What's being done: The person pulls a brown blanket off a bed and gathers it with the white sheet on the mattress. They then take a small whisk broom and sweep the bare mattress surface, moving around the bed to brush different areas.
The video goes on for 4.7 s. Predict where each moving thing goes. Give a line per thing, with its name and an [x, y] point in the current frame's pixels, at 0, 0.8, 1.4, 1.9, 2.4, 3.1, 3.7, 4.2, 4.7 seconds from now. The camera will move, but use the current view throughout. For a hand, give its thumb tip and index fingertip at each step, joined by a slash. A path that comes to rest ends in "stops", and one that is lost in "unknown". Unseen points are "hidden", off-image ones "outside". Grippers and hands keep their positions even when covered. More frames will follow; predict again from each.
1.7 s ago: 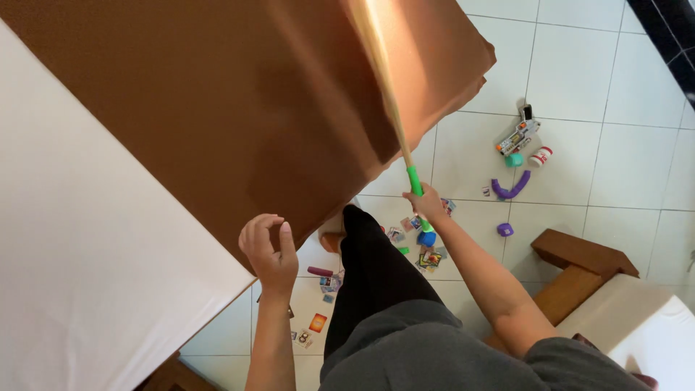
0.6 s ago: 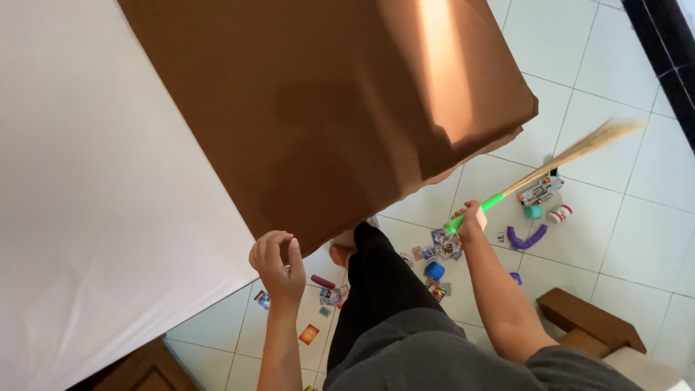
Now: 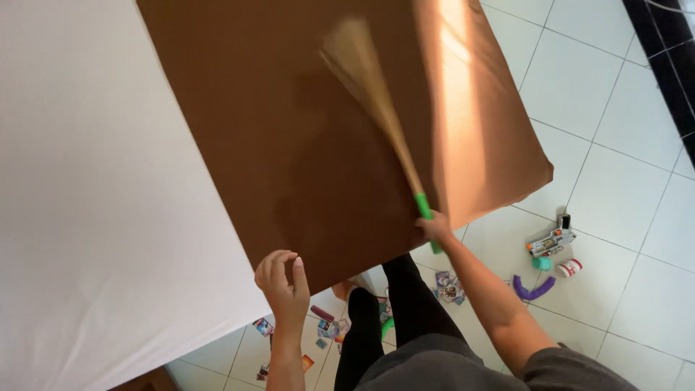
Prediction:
stick whisk broom with green handle: [395, 133] [491, 70] [489, 52] [488, 25] outside [480, 9] outside outside [232, 4]
left hand: [299, 258]/[297, 256] [350, 150]/[347, 146] [344, 148]/[342, 144] [318, 170]/[315, 167] [321, 162]/[317, 157] [315, 155]/[311, 152] [303, 151]/[253, 138] stops
right hand: [417, 221]/[420, 217] [473, 151]/[475, 154] [441, 96]/[441, 106] [454, 43]/[449, 56] [411, 28]/[409, 44] [430, 67]/[427, 83] [382, 40]/[386, 57] [360, 51]/[368, 56] [319, 51]/[335, 34]

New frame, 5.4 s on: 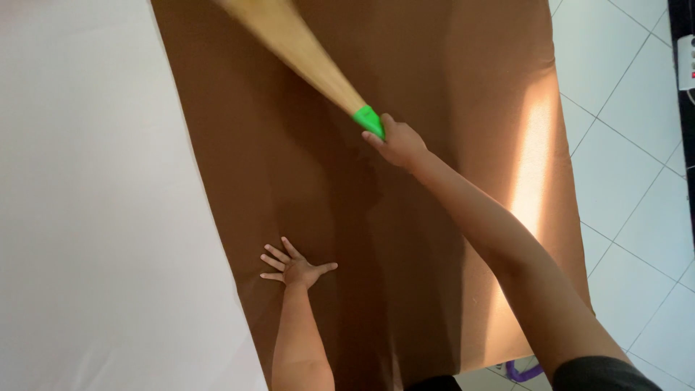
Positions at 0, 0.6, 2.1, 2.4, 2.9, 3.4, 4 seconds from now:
stick whisk broom with green handle: [309, 60] [429, 30] [557, 104] [518, 145] [615, 231] [451, 288] [563, 242]
left hand: [337, 266]/[280, 237] [337, 266]/[281, 238] [338, 264]/[279, 236] [338, 268]/[286, 241] [359, 316]/[329, 293] [390, 364]/[361, 336] outside/[380, 369]
right hand: [367, 131]/[386, 122] [433, 63]/[432, 80] [521, 153]/[509, 167] [515, 235]/[515, 241] [549, 290]/[538, 298] [525, 387]/[528, 379] [521, 310]/[525, 308]

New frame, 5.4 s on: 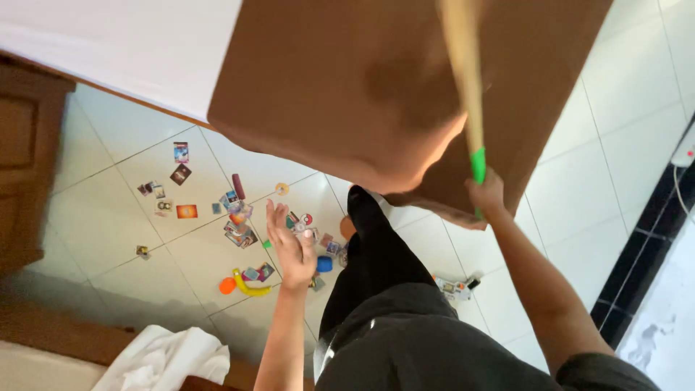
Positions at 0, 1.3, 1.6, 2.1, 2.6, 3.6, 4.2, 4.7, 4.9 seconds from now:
stick whisk broom with green handle: [469, 87] [523, 124] [616, 114] [488, 136] outside outside outside outside outside
left hand: [307, 231]/[291, 220] [634, 204]/[608, 171] [625, 190]/[599, 158] [650, 125]/[637, 98] [683, 34]/[660, 4] outside outside outside outside
right hand: [470, 179]/[477, 171] [582, 221]/[582, 217] [634, 217]/[634, 215] [600, 177]/[594, 166] [684, 94]/[682, 99] [688, 32]/[684, 28] outside outside outside

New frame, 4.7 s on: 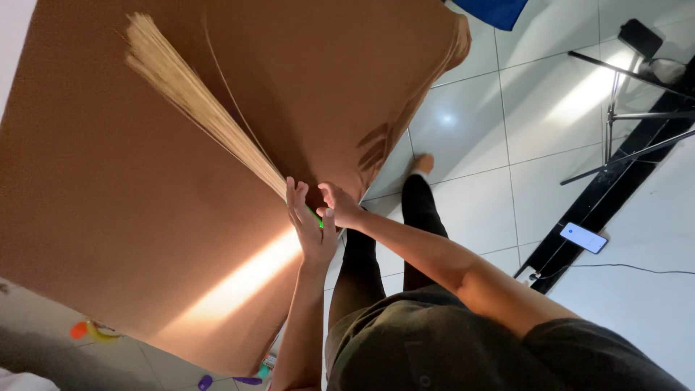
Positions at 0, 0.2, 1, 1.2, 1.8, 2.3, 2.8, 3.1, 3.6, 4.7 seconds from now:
stick whisk broom with green handle: [226, 128] [281, 168] [281, 168] [281, 168] [281, 168] [281, 168] [281, 168] [281, 168] [281, 168] [324, 191]
brown bed sheet: [206, 152] [206, 152] [294, 176] [298, 186] [314, 177] [314, 169] [301, 176] stops
left hand: [326, 207]/[301, 187] [356, 184]/[334, 166] [391, 163]/[391, 157] [383, 177]/[385, 170] [396, 179]/[399, 172] [401, 181]/[410, 179] [381, 199]/[382, 195] [337, 242]/[341, 236] [331, 245]/[325, 248] [342, 266]/[340, 262]
right hand: [316, 210]/[321, 186] [396, 133]/[397, 131] [470, 59]/[468, 65] [483, 55]/[480, 61] [506, 41]/[504, 40] [526, 24]/[527, 18] [457, 82]/[456, 78] [399, 139]/[400, 138] [356, 179]/[355, 171] [430, 216]/[431, 201]

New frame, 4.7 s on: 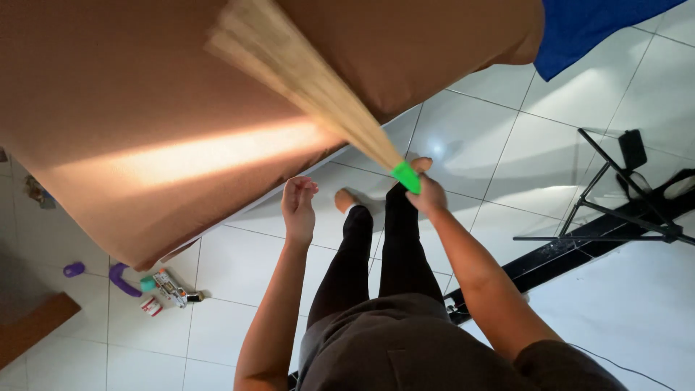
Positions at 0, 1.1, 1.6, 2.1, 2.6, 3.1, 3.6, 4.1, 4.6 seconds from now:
stick whisk broom with green handle: [326, 103] [529, 45] outside outside outside outside outside [260, 102] [198, 49]
brown bed sheet: [228, 87] [228, 87] [228, 87] [245, 67] [262, 84] outside stops
left hand: [307, 185]/[308, 180] [367, 138]/[370, 136] [445, 69]/[446, 65] [457, 66]/[457, 66] [453, 57]/[451, 57] [347, 138]/[348, 139] [309, 157]/[311, 154] [260, 221]/[261, 218] outside
right hand: [408, 193]/[415, 179] [488, 181]/[496, 176] [432, 93]/[440, 70] [539, 41]/[519, 53] [545, 50]/[542, 64] [439, 70]/[453, 41] [463, 57]/[470, 46] [371, 153]/[368, 141] [305, 134]/[310, 126]

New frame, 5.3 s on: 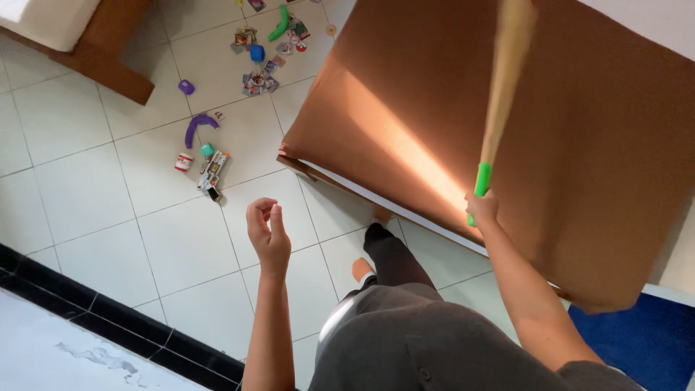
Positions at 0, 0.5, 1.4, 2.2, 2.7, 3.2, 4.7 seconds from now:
stick whisk broom with green handle: [500, 106] [356, 139] [360, 36] [311, 18] outside [465, 61] [461, 110]
left hand: [275, 206]/[276, 203] [266, 141]/[267, 139] [264, 33]/[263, 31] outside outside outside [187, 55]/[186, 47]
right hand: [468, 193]/[475, 195] [429, 205]/[428, 195] [418, 139]/[423, 128] [352, 124]/[358, 119] [327, 90]/[332, 87] [400, 124]/[400, 126] [389, 173]/[392, 179]

